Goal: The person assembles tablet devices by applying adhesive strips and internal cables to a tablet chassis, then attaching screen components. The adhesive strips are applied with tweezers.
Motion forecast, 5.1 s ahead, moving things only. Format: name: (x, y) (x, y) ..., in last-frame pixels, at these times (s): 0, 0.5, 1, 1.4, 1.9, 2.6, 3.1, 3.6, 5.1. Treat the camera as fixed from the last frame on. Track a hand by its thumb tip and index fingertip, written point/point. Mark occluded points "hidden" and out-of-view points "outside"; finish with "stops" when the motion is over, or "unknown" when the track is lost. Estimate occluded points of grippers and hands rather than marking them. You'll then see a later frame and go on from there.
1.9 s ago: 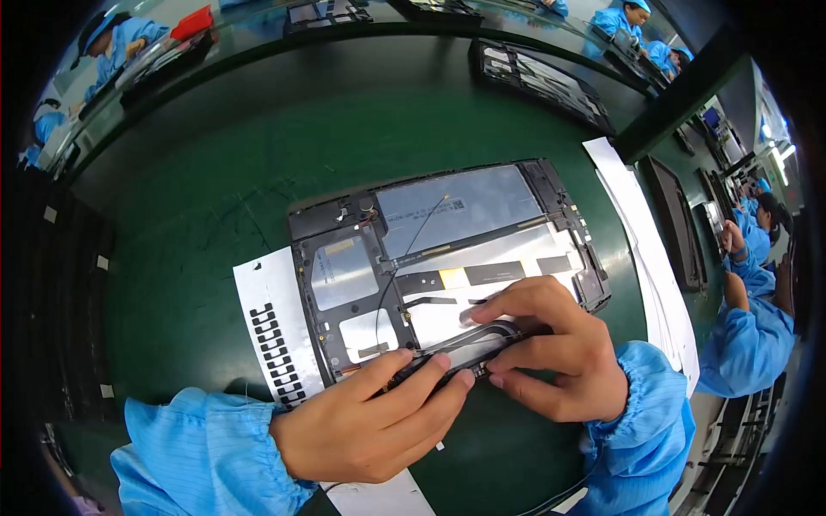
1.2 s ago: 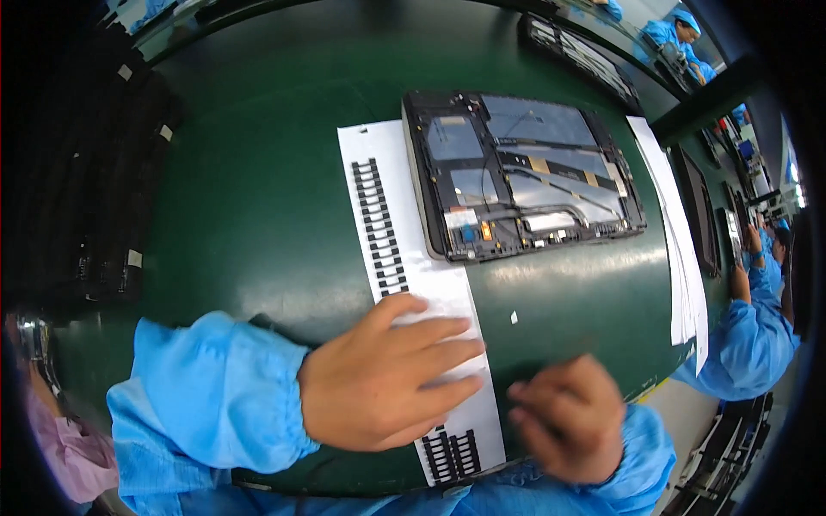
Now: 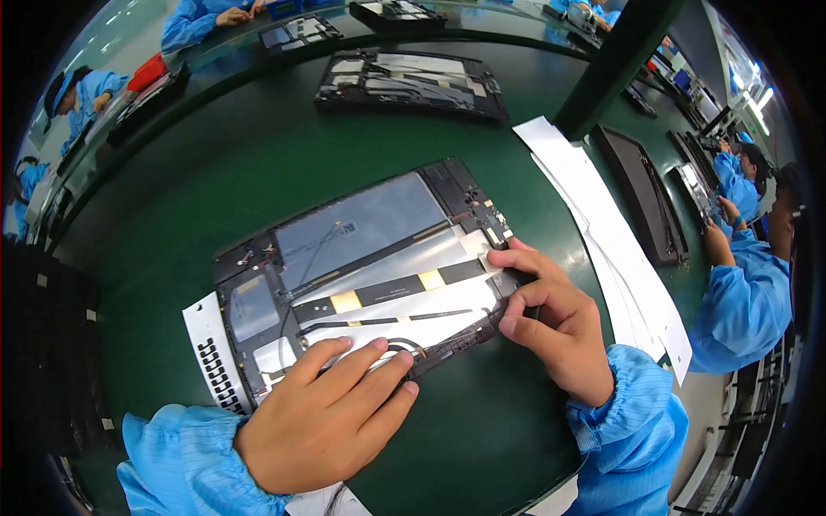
open tablet chassis on foam tray: (368, 281) (369, 280) (373, 279) (374, 278) (374, 277) (255, 223) hidden hidden hidden
open tablet chassis on foam tray: (410, 84) (410, 84) (410, 84) (410, 84) (410, 84) (410, 84) (410, 84) (410, 84) (231, 95)
left hand: (383, 424)/(406, 392) (405, 430)/(435, 391) (436, 396)/(455, 364) (448, 385)/(467, 355) (325, 445)/(352, 386) (291, 462)/(57, 360) unknown

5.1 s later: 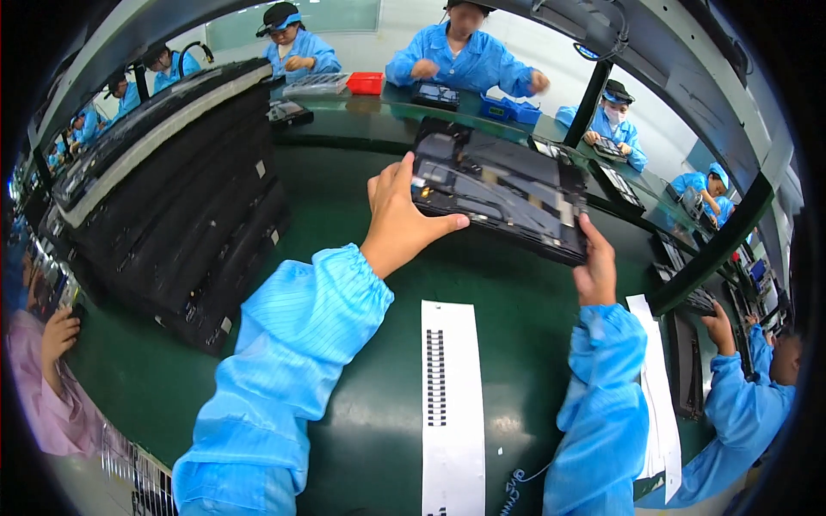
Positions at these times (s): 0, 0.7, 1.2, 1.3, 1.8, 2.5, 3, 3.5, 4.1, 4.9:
open tablet chassis on foam tray: (501, 190) (537, 344) (517, 334) (517, 334) (517, 334) (517, 334) (517, 334) (517, 334) (530, 341) (526, 338)
left hand: (462, 228)/(405, 157) (428, 422)/(439, 368) (427, 422)/(435, 371) (426, 422)/(433, 370) (415, 423)/(427, 372) (425, 426)/(431, 372) (426, 427)/(431, 371) (408, 426)/(424, 372) (455, 442)/(481, 422) (485, 437)/(495, 429)
right hand: (581, 218)/(573, 213) (600, 341)/(601, 337) (449, 336)/(452, 334) (443, 335)/(448, 334) (512, 353)/(513, 349) (445, 334)/(446, 330) (444, 337)/(449, 337) (567, 374)/(571, 372) (548, 411)/(549, 407) (545, 410)/(547, 404)

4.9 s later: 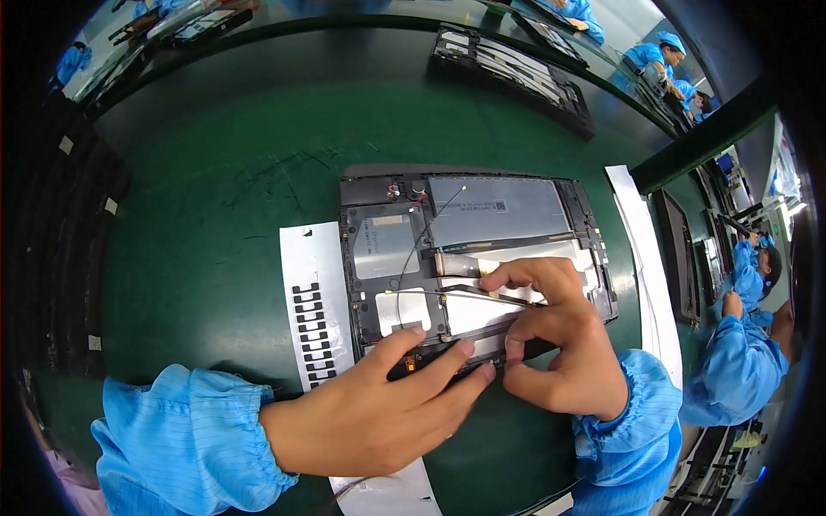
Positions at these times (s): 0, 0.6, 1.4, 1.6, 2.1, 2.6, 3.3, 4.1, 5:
open tablet chassis on foam tray: (475, 267) (481, 271) (476, 287) (476, 287) (476, 287) (499, 261) (510, 256) (516, 253) (477, 238)
left hand: (435, 420)/(450, 403) (435, 421)/(446, 399) (304, 418)/(313, 395) (336, 436)/(344, 399) (341, 433)/(345, 384) (415, 445)/(458, 398) (500, 386)/(522, 364) (525, 373)/(539, 354) (407, 359)/(408, 262)
right hand: (522, 367)/(524, 359) (520, 370)/(528, 361) (426, 423)/(419, 412) (363, 343)/(364, 339) (349, 327)/(357, 305) (615, 327)/(618, 326) (584, 329)/(591, 328) (583, 334)/(590, 323) (574, 271)/(575, 255)

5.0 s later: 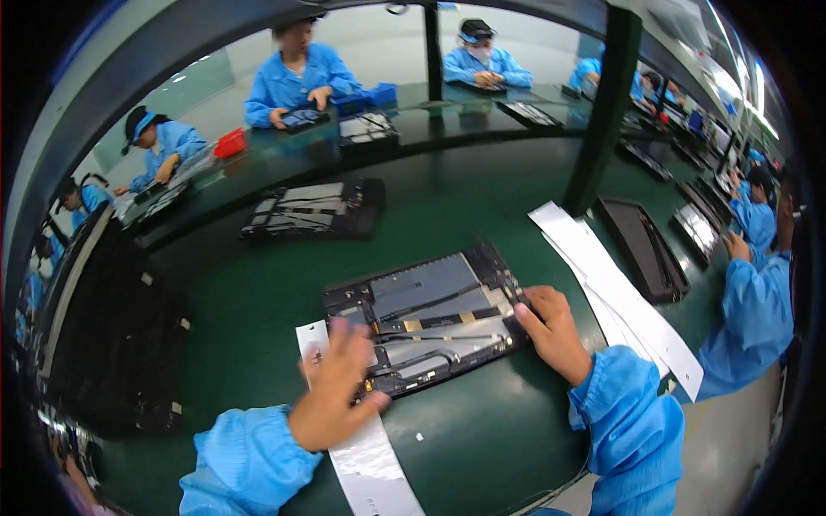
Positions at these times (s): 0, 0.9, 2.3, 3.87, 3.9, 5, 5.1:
open tablet chassis on foam tray: (426, 316) (130, 251) (47, 275) (62, 261) (64, 261) (57, 258) (57, 258)
open tablet chassis on foam tray: (312, 209) (312, 209) (312, 209) (312, 209) (312, 209) (249, 238) (270, 237)
left hand: (384, 407)/(364, 340) (151, 416)/(57, 363) (56, 326)/(41, 302) (74, 293)/(66, 258) (74, 295)/(69, 258) (269, 266)/(237, 251) (299, 270)/(266, 248)
right hand: (514, 314)/(519, 302) (288, 97)/(280, 102) (311, 279)/(297, 249) (431, 314)/(428, 299) (432, 314)/(428, 298) (405, 291)/(404, 278) (369, 275)/(370, 260)

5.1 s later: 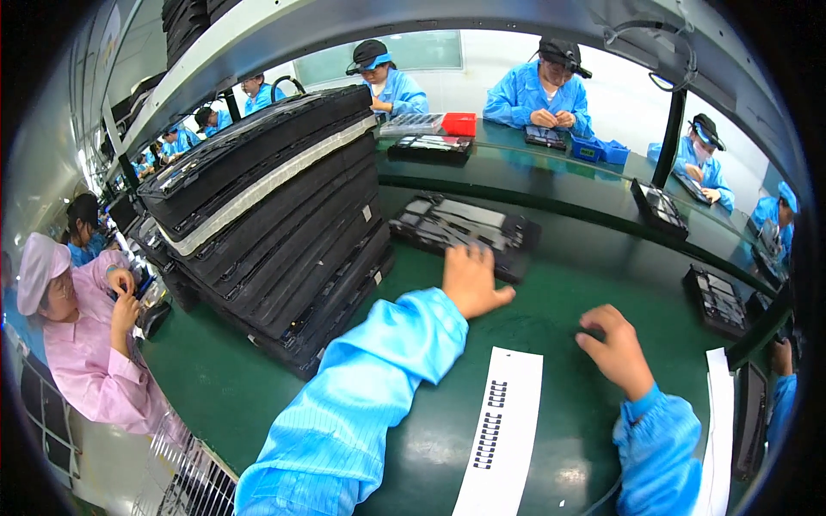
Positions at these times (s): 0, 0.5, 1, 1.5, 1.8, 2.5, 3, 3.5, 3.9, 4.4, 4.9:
open tablet chassis on foam tray: (462, 232) (485, 249) (611, 362) (598, 403) (598, 403) (598, 403) (600, 409) (597, 410) (599, 411) (601, 410) (610, 411)
left hand: (508, 292)/(483, 253) (443, 245)/(417, 232) (487, 386)/(498, 335) (489, 419)/(501, 379) (491, 419)/(501, 381) (510, 465)/(549, 441) (528, 480)/(556, 472) (537, 486)/(561, 482) (542, 489)/(562, 483) (551, 489)/(570, 479) (484, 449)/(508, 430)
right hand: (581, 340)/(587, 327) (538, 254)/(551, 267) (698, 370)/(691, 352) (548, 400)/(549, 394) (515, 388)/(519, 385) (638, 478)/(640, 476) (595, 481)/(605, 477) (593, 480)/(601, 476) (596, 483)/(602, 475) (598, 478)/(601, 473) (525, 495)/(529, 486)

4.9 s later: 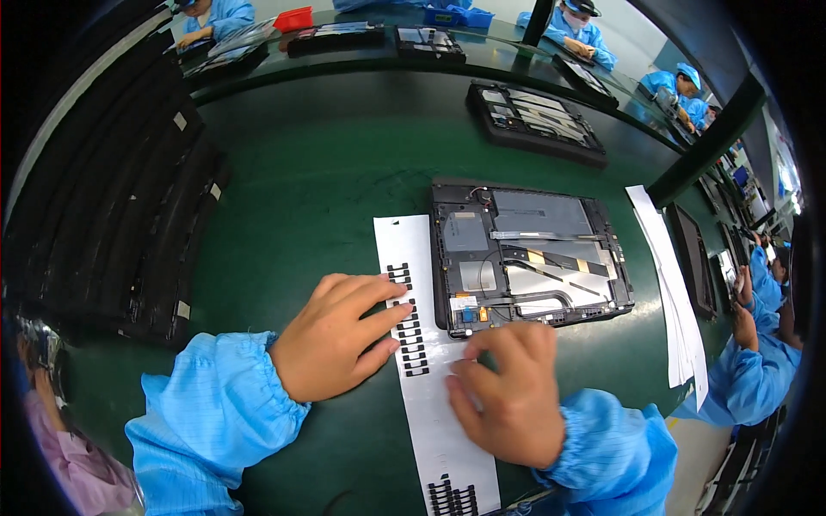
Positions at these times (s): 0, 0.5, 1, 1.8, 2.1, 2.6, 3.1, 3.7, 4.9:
left hand: (387, 344)/(405, 312) (368, 344)/(389, 309) (374, 355)/(401, 332) (378, 364)/(405, 338) (389, 361)/(416, 339) (390, 360)/(419, 335) (529, 355)/(565, 326) (553, 356)/(583, 329) unknown
right hand: (462, 385)/(461, 373) (410, 380)/(413, 366) (538, 378)/(546, 371) (422, 407)/(430, 397) (424, 389)/(433, 379) (604, 325)/(609, 321) (602, 325)/(604, 321) unknown

